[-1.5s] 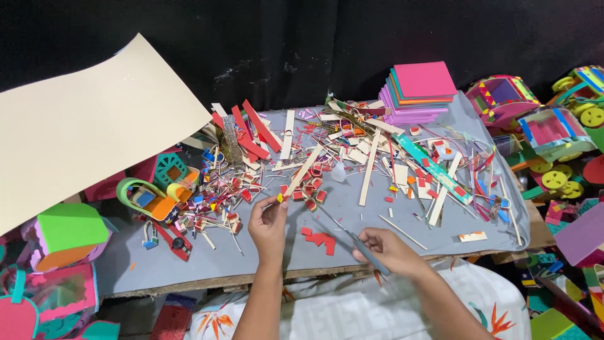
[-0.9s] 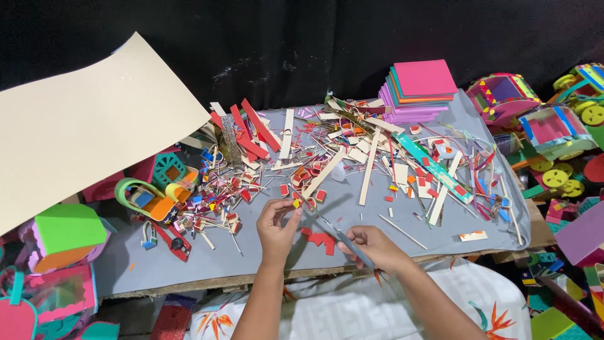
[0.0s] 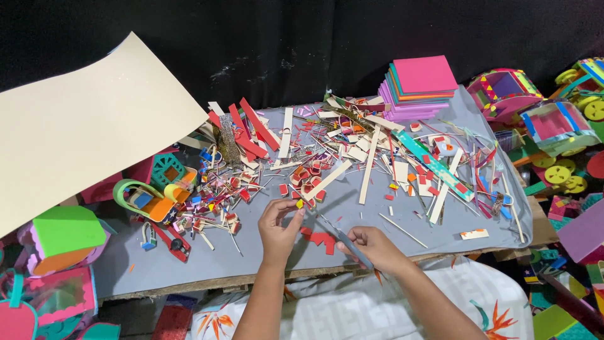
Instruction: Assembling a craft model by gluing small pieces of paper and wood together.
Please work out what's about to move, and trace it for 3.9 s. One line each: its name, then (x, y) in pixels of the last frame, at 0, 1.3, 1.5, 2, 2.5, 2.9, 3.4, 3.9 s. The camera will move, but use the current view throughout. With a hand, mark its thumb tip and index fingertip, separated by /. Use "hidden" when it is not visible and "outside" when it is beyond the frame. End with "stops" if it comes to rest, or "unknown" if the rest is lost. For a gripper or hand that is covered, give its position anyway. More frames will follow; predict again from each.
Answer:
scissors: (347, 243) (423, 192) stops
cream strip with green patterned back: (327, 180) (351, 190) (351, 190) (351, 190) (342, 190) (337, 189) (333, 189) (331, 204)
small yellow-backed craft piece: (299, 203) (295, 200) (304, 203) (311, 208) (322, 190) hidden hidden hidden
left hand: (303, 209)/(296, 204) (298, 208)/(290, 194) (307, 212)/(299, 194) (311, 216)/(307, 197) (305, 214)/(303, 200) (298, 211)/(296, 198) (292, 207)/(293, 199) (283, 209)/(289, 199)
right hand: (338, 248)/(346, 253) (423, 196)/(454, 177) (357, 206)/(363, 190) (317, 207)/(316, 207) (328, 195)/(327, 192) (328, 194)/(328, 191) (342, 194)/(339, 193) (334, 203)/(333, 203)

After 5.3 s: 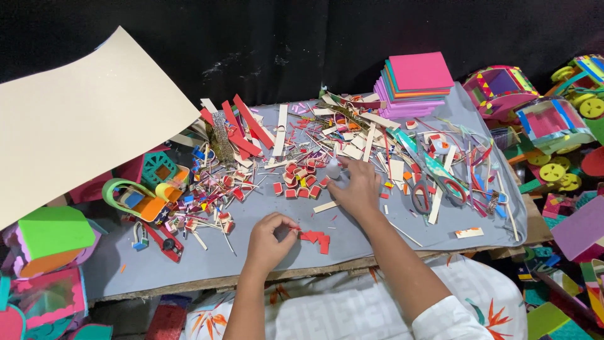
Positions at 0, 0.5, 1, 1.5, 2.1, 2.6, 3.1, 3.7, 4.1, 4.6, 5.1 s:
small white glue bottle: (333, 169) (344, 172) (344, 185) (348, 186) (359, 183) stops
small red square piece: (295, 230) (289, 206) (306, 201) (306, 202) (308, 205) stops
left hand: (294, 230)/(297, 227) (291, 212)/(290, 201) (308, 206)/(307, 198) (306, 206)/(304, 203) (306, 206)/(306, 204) (308, 206)/(306, 204) (307, 208)/(305, 205) stops
right hand: (331, 184)/(340, 163) (341, 178)/(343, 169) (344, 189)/(346, 182) (342, 190)/(344, 182) (358, 181)/(355, 179) stops

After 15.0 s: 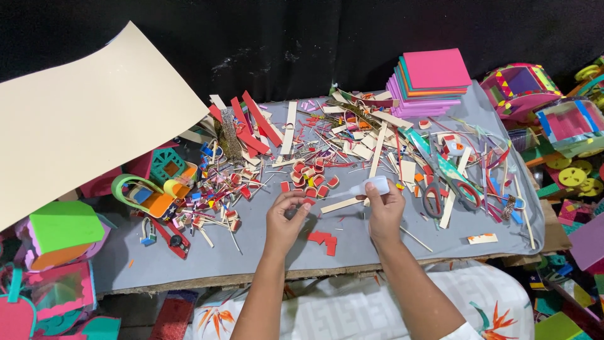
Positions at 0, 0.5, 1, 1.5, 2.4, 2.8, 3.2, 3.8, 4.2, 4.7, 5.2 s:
small white glue bottle: (372, 186) (365, 190) (364, 189) (363, 189) (366, 190) (360, 194) (355, 199) (352, 200) stops
small red square piece: (310, 202) (298, 197) (300, 196) (300, 197) (300, 198) (295, 200) stops
left hand: (310, 204)/(308, 202) (299, 201)/(298, 203) (301, 200)/(300, 202) (302, 201)/(300, 201) (302, 201)/(300, 200) (296, 201)/(298, 204) (292, 199)/(297, 200) (291, 200)/(294, 201) stops
right hand: (369, 183)/(369, 180) (357, 190)/(360, 182) (357, 188)/(360, 181) (358, 188)/(359, 182) (360, 189)/(363, 181) (352, 194)/(355, 187) (346, 200)/(351, 192) (343, 202)/(348, 193) (344, 201)/(348, 193) (340, 205)/(345, 196) (339, 204)/(345, 196)

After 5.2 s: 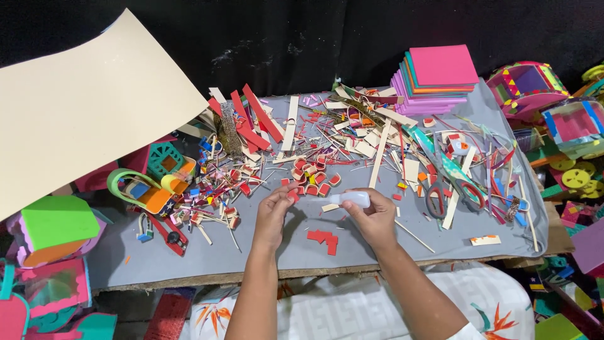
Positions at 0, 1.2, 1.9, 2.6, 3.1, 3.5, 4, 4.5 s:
cream strip with green patterned back: (332, 207) (332, 207) (340, 211) (359, 201) (357, 210) (363, 235) (372, 210) (341, 174)
small white glue bottle: (352, 199) (356, 166) stops
left hand: (294, 199)/(294, 201) (299, 203)/(295, 205) (298, 203)/(295, 205) (295, 201)/(293, 203) (294, 201)/(292, 204) (294, 201)/(292, 204) (291, 197)/(289, 202) (306, 194)/(305, 195)
right hand: (341, 202)/(347, 194) (352, 172)/(357, 157) (346, 209)/(343, 199) (368, 186)/(369, 189) (365, 204)/(366, 195) (379, 214)/(379, 210) (385, 218)/(380, 210) (322, 189)/(325, 187)

